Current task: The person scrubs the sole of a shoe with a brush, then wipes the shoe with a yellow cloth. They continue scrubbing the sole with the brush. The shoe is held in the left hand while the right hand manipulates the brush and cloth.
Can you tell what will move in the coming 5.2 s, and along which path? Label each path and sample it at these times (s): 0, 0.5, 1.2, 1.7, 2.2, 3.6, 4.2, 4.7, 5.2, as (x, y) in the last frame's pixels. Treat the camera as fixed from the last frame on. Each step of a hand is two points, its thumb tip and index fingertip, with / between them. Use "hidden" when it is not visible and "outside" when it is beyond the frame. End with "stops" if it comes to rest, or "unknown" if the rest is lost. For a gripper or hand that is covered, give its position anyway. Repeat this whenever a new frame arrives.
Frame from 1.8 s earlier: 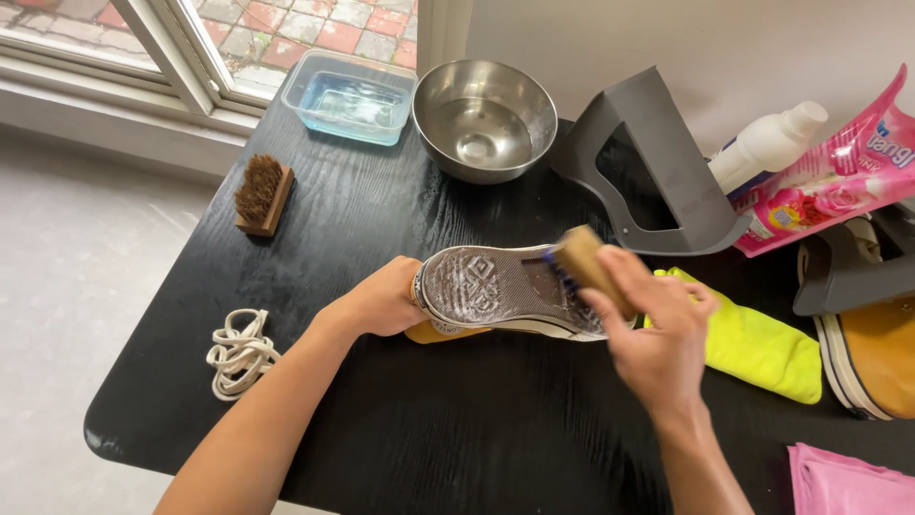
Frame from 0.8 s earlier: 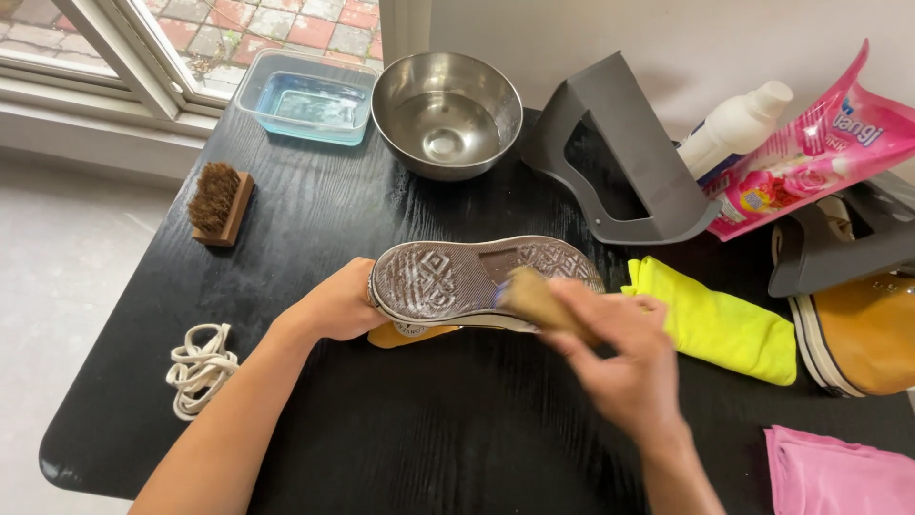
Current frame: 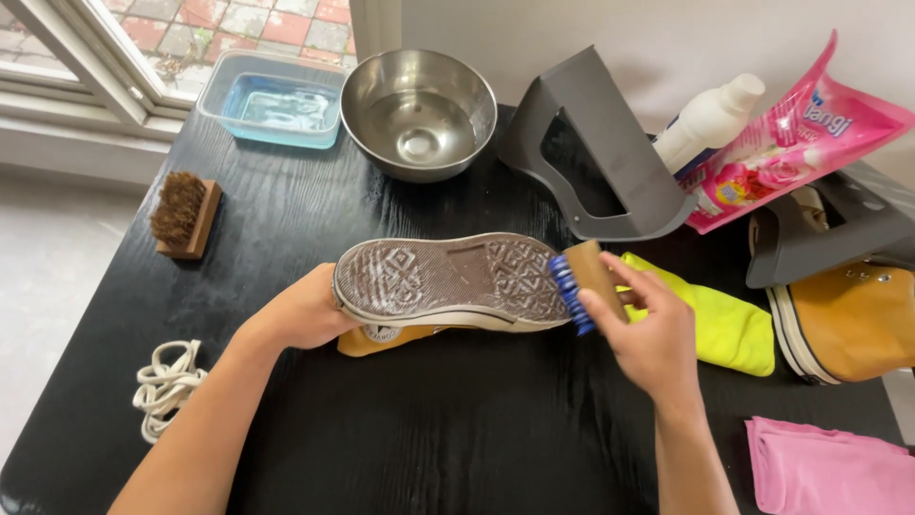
yellow high-top sneaker with brown sole: (453, 285) (449, 287) (449, 290) (451, 292) (462, 303) (477, 303) (493, 301) stops
wooden brush with blue bristles: (586, 285) (574, 278) (563, 271) (500, 309) (505, 298) (476, 309) (439, 329) (445, 324) (419, 374)
left hand: (384, 312)/(395, 296) (371, 315)/(375, 308) (376, 315)/(356, 316) (380, 318)/(359, 320) (380, 336)/(362, 329) (391, 333)/(387, 330) (402, 336)/(404, 333) (405, 341)/(404, 330) (390, 342)/(384, 335)
right hand: (583, 297)/(603, 253) (569, 293)/(592, 253) (562, 296)/(581, 253) (516, 340)/(524, 299) (531, 321)/(523, 287) (488, 338)/(507, 299) (469, 352)/(482, 317) (464, 357)/(481, 314) (436, 403)/(448, 355)

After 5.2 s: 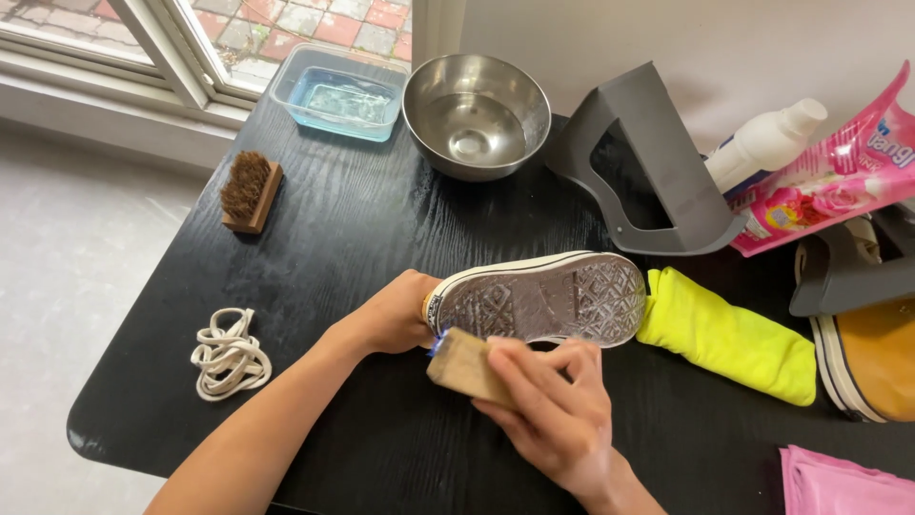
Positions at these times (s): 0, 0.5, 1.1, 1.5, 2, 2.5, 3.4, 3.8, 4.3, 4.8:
yellow high-top sneaker with brown sole: (535, 302) (517, 302) (515, 298) (505, 298) (503, 290) (504, 293) (512, 296) (517, 295) (483, 278) (480, 275)
wooden brush with blue bristles: (467, 366) (572, 294) (629, 274) (606, 280) (566, 300) (570, 288) (557, 290) (526, 314) (569, 291) (582, 301)
left hand: (429, 335)/(425, 328) (429, 330)/(423, 328) (419, 326)/(413, 321) (407, 320)/(404, 318) (419, 305)/(417, 305) (445, 325)/(465, 231) (438, 325)/(441, 309) (433, 329)/(440, 316) (415, 289)/(408, 290) (409, 285)/(406, 287)
right hand: (481, 396)/(498, 350) (568, 320)/(602, 280) (620, 290)/(652, 253) (604, 307)/(629, 263) (584, 335)/(589, 288) (580, 323)/(599, 278) (571, 322)/(585, 281) (545, 341)/(558, 304) (580, 321)/(598, 276) (599, 329)/(598, 277)

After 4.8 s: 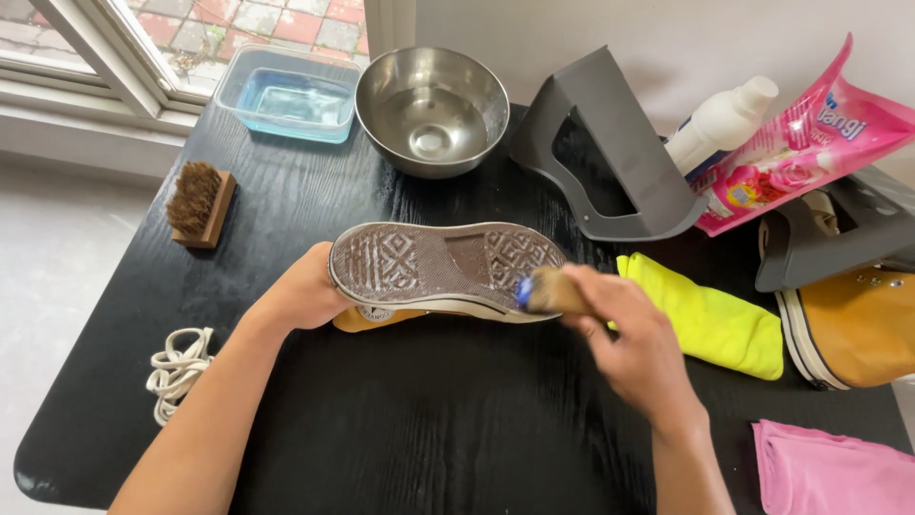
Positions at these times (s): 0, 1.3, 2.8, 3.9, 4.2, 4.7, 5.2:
yellow high-top sneaker with brown sole: (449, 272) (462, 293) (476, 300) (477, 301) (481, 300) (486, 299) (490, 301)
wooden brush with blue bristles: (550, 292) (585, 269) (558, 274) (552, 274) (560, 270) (556, 272) (579, 254)
left hand: (377, 288)/(373, 289) (386, 310)/(365, 307) (390, 323)/(394, 314) (393, 324)/(388, 320) (394, 325)/(395, 322) stops
right hand: (570, 318)/(565, 266) (572, 282)/(604, 242) (523, 308)/(563, 253) (519, 304)/(561, 251) (531, 295)/(575, 240) (530, 295)/(569, 245) (568, 272)/(604, 225)

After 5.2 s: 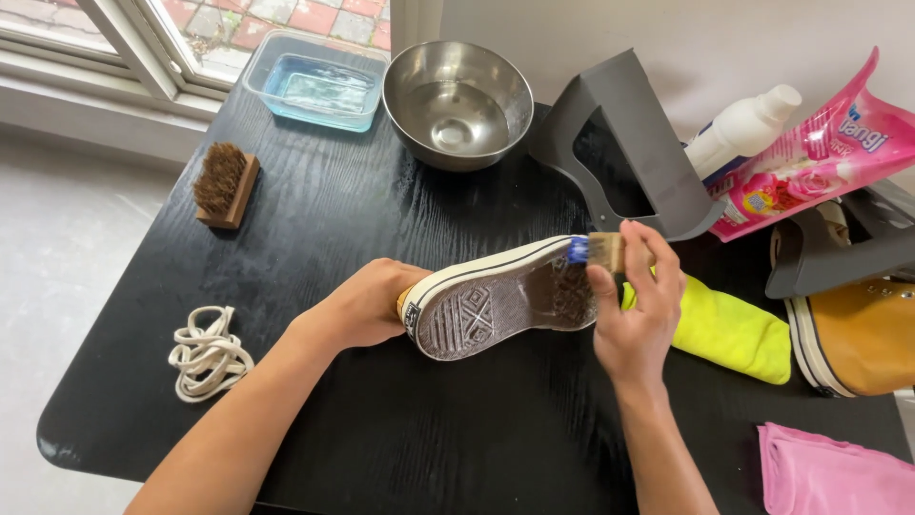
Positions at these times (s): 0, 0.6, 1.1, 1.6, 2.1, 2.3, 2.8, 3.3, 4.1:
yellow high-top sneaker with brown sole: (506, 295) (501, 290) (505, 297) (506, 293) (482, 263) (469, 245) (463, 231) stops
wooden brush with blue bristles: (599, 252) (557, 272) (614, 244) (591, 257) (588, 277) (599, 274) (539, 326) (508, 332) (544, 308)
left hand: (417, 317)/(415, 315) (411, 318)/(406, 315) (415, 317)/(413, 314) (421, 318)/(412, 316) (416, 288)/(412, 277) (411, 268)/(409, 234) (406, 245)/(394, 215) (367, 247)/(372, 247) (382, 253)/(369, 252)
right hand: (588, 268)/(626, 224) (520, 304)/(558, 251) (603, 261)/(636, 226) (576, 275)/(616, 232) (564, 295)/(595, 252) (578, 295)/(607, 254) (539, 381)/(544, 319) (500, 377)/(524, 348) (520, 353)/(578, 314)

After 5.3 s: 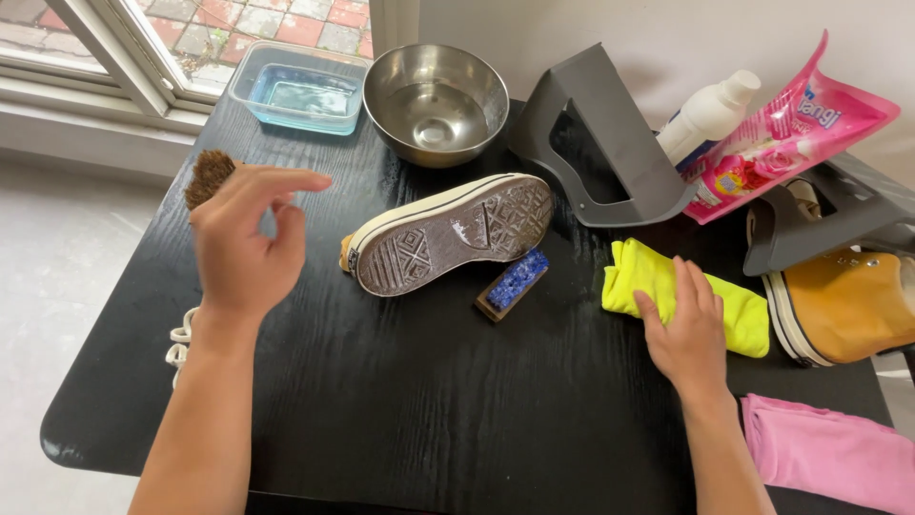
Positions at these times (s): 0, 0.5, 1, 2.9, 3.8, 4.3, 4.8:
yellow cloth: (686, 299) (631, 311) (629, 365) (743, 353) (760, 385) (773, 384) (706, 364)
left hand: (291, 206)/(339, 202) (555, 350)/(581, 317) (569, 372)/(583, 378) (644, 282)/(660, 277) (626, 361)/(618, 327) (749, 417)/(705, 396) (658, 306)/(640, 308)
right hand: (640, 292)/(673, 268) (656, 308)/(659, 305) (630, 346)/(624, 327) outside (889, 357)/(912, 330) (777, 346)/(812, 347) (731, 330)/(752, 314)

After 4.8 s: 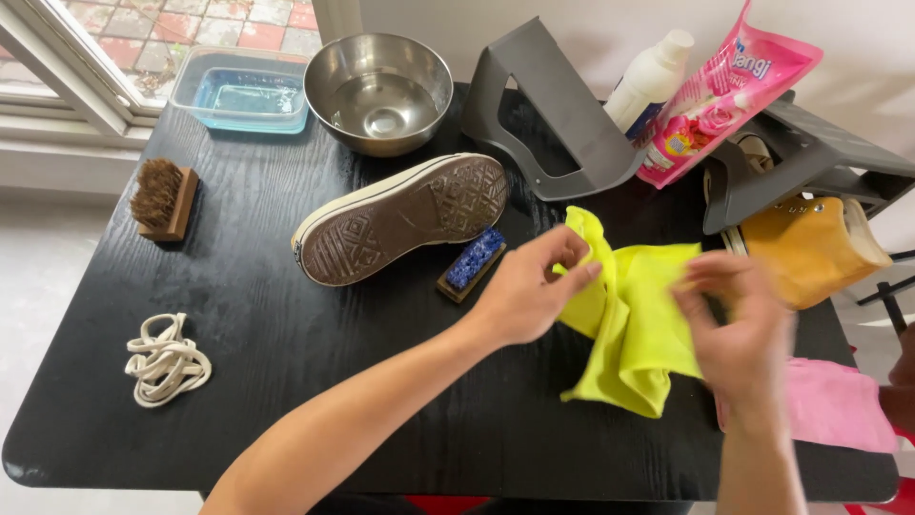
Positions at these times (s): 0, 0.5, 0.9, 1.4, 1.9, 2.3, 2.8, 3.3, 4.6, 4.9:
yellow cloth: (632, 315) (599, 276) (592, 305) (605, 301) (594, 315) (595, 314) (597, 315) (584, 294) (653, 345) (580, 368)
left hand: (599, 268)/(584, 273) (571, 203)/(574, 197) (554, 229)/(574, 223) (545, 244)/(556, 224) (560, 267)/(591, 244) (558, 283)/(597, 263) (579, 293)/(591, 269) (507, 215)/(516, 223) (522, 301)/(538, 314) (484, 334)/(509, 331)
right hand: (675, 285)/(693, 267) (572, 310)/(567, 283) (616, 289)/(625, 294) (537, 341)/(540, 336) (581, 285)/(580, 274) (581, 285)/(600, 274) (579, 288)/(610, 271) (626, 312)/(627, 299) outside/(872, 407) (725, 442)/(723, 427)

